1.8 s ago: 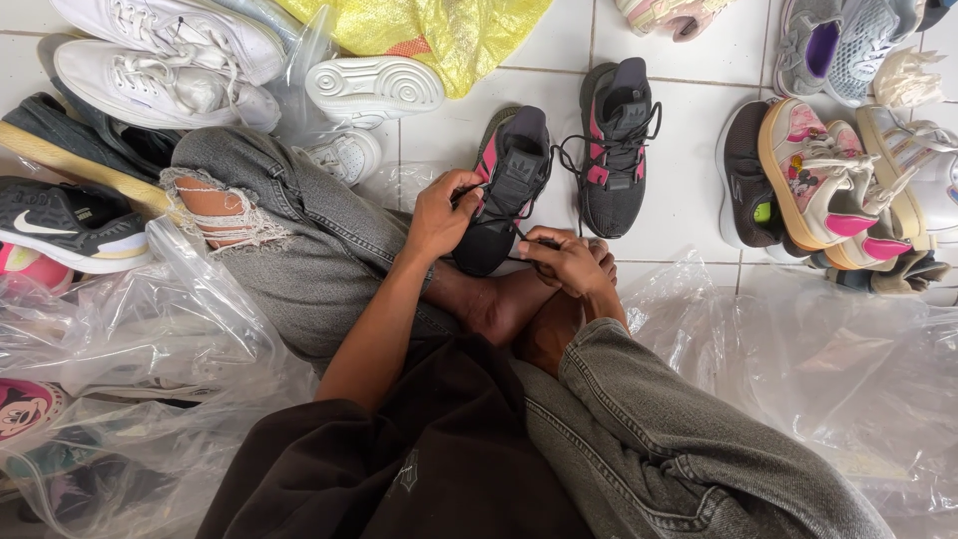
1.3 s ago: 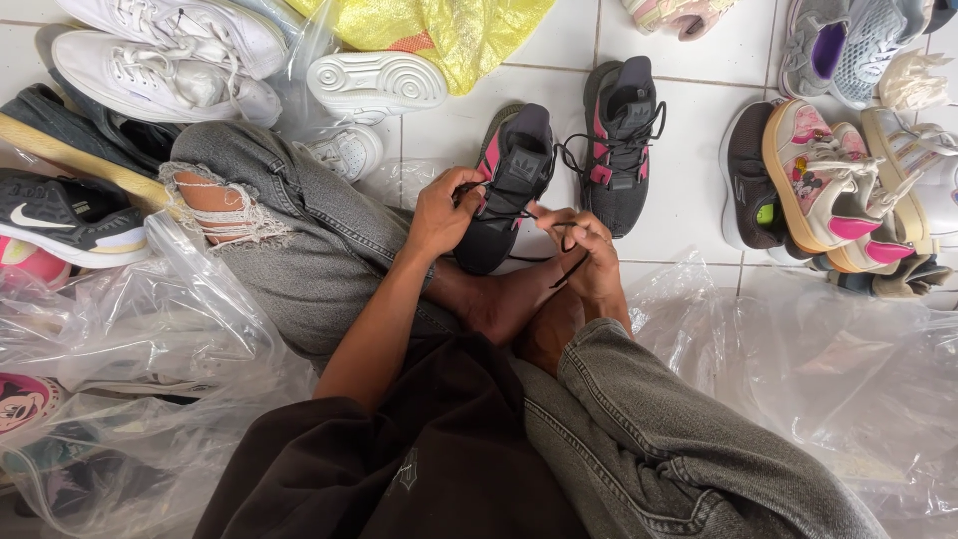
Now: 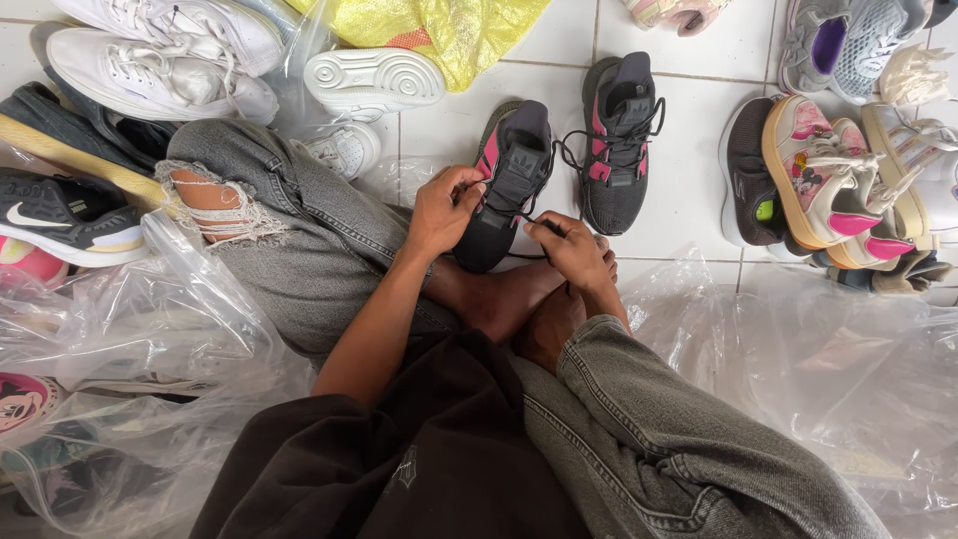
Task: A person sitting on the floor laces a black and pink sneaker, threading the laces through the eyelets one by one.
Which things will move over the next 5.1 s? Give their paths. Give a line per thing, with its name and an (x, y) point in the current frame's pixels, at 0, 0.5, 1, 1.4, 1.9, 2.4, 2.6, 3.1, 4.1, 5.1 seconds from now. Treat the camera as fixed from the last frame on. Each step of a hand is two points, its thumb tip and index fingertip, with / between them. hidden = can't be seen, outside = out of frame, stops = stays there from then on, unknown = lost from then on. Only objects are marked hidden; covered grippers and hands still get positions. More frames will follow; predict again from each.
left hand: (481, 187)/(482, 178) (483, 211)/(484, 180) (484, 201)/(484, 179) (482, 195)/(481, 177) (485, 191)/(486, 183) (484, 191)/(485, 184) (483, 192)/(485, 184) (482, 183)/(486, 174) (464, 186)/(474, 177) (470, 192)/(482, 171)
right hand: (527, 229)/(530, 238) (534, 219)/(541, 239) (533, 221)/(543, 246) (532, 223)/(545, 250) (533, 227)/(550, 250) (544, 216)/(551, 238) (544, 223)/(551, 241) (553, 216)/(545, 219) (532, 216)/(532, 214) (547, 215)/(548, 200)

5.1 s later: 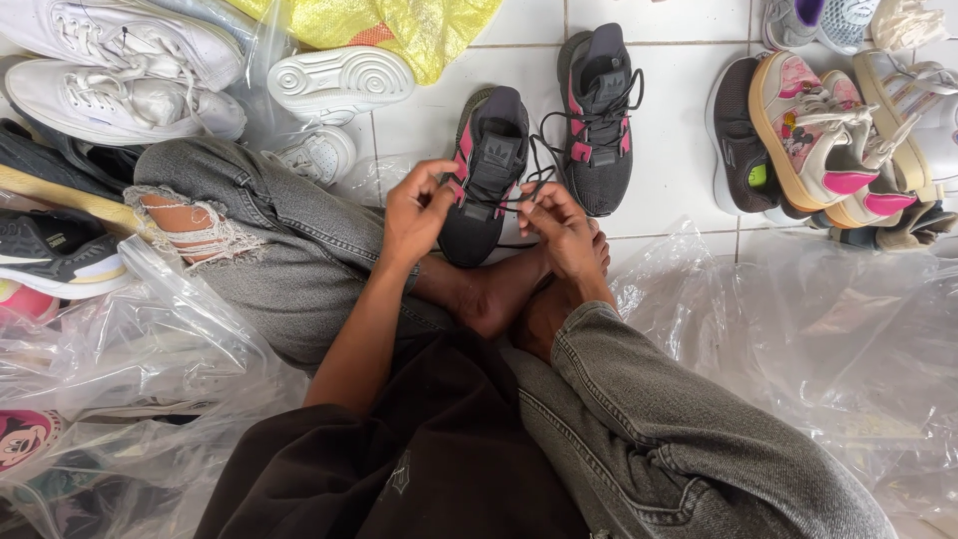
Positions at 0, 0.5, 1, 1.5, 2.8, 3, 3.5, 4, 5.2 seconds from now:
black shoelace: (510, 202) (538, 189) (544, 190) (531, 208) (531, 199) (530, 199) (521, 206) (526, 192) (527, 196)
left hand: (445, 188)/(455, 166) (452, 187)/(461, 174) (537, 246)/(553, 191) (527, 220)/(548, 212) (538, 266)/(521, 272) (536, 269)/(528, 270) (485, 213)/(497, 198) (484, 221)/(501, 201) (494, 214)/(508, 187)
right hand: (527, 204)/(526, 188) (629, 170)/(619, 163) (584, 184)/(572, 180) (526, 229)/(519, 237) (536, 214)/(535, 197) (549, 197)/(539, 197) (526, 209)/(527, 202) (549, 212)/(545, 207) (528, 221)/(524, 213)

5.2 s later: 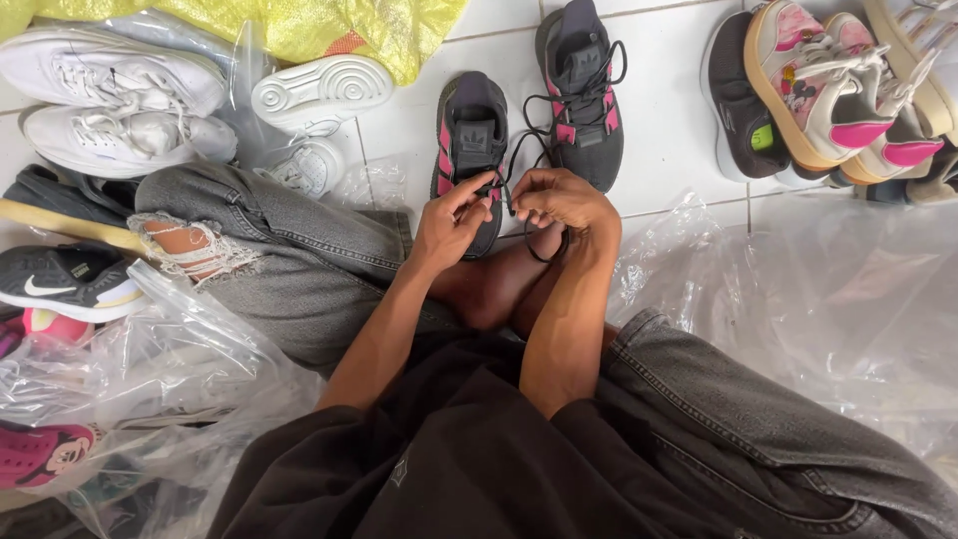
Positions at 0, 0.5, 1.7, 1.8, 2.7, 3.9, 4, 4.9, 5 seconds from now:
black shoelace: (513, 183) (520, 177) (513, 190) (512, 190) (503, 185) (499, 185) (498, 183) (489, 181) (488, 181)
left hand: (481, 204)/(493, 176) (482, 207)/(495, 179) (484, 208)/(498, 181) (485, 210)/(499, 183) (497, 187)/(494, 177) (483, 186)/(481, 170) (486, 190)/(488, 174) (456, 168)/(468, 161) (463, 170)/(468, 157)
right hand: (517, 208)/(514, 200) (550, 183)/(545, 170) (512, 179)/(506, 172) (507, 181)/(502, 175) (506, 178)/(503, 172) (500, 179)/(502, 174) stops

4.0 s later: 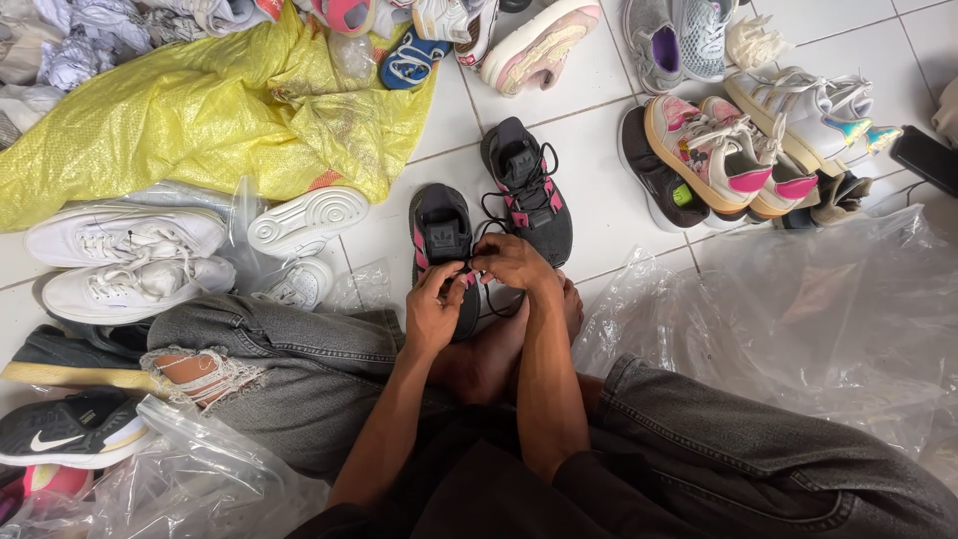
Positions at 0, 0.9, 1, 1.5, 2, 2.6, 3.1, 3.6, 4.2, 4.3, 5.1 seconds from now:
black shoelace: (470, 269) (462, 269) (461, 269) (461, 271) (459, 263) (471, 269) (469, 270) (454, 274) (458, 276) (457, 276) (449, 275)
left hand: (460, 277)/(459, 263) (431, 263)/(440, 255) (437, 264)/(440, 252) (420, 264)/(428, 261) (449, 274)/(452, 275) (402, 268)/(406, 261) (451, 272)/(455, 264) (436, 273)/(445, 269) (455, 291)/(442, 284) (455, 288)/(447, 287) (437, 277)/(421, 279)
right hand: (470, 266)/(472, 262) (470, 267)/(471, 262) (470, 267)/(472, 263) (469, 268)/(470, 263) (458, 255)/(456, 244) (479, 251)/(484, 241) (451, 247)/(455, 234) (460, 270)/(467, 267) stops

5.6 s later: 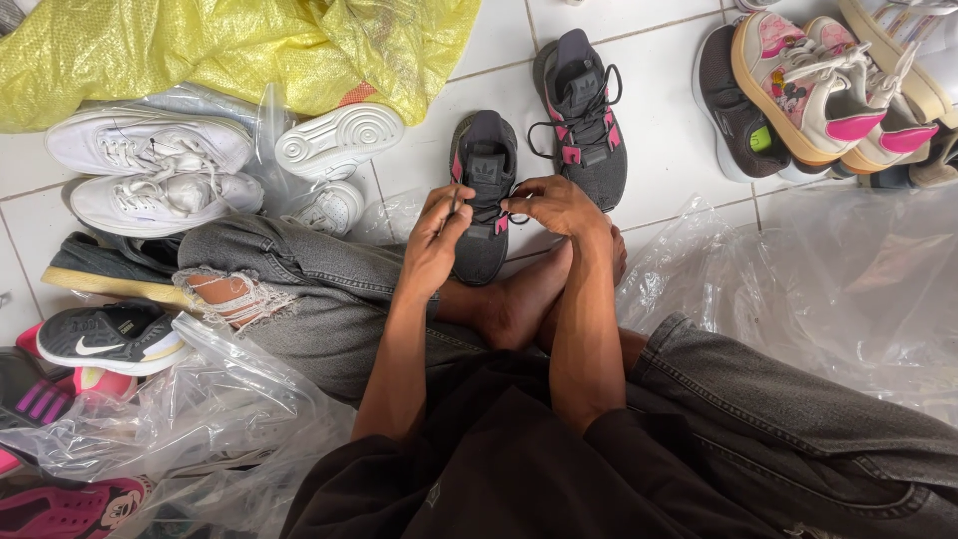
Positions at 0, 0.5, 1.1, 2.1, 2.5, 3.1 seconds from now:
black shoelace: (488, 211) (484, 214) (490, 214) (513, 208) (498, 215) (515, 200)
left hand: (465, 208)/(470, 227) (455, 196)/(445, 225) (478, 231)/(474, 230) (466, 215)/(465, 215) stops
right hand: (501, 207)/(510, 204) (496, 205)/(510, 206) (509, 207)/(509, 205) (575, 191)/(579, 175) (513, 226)/(508, 223) (563, 218)/(554, 217)

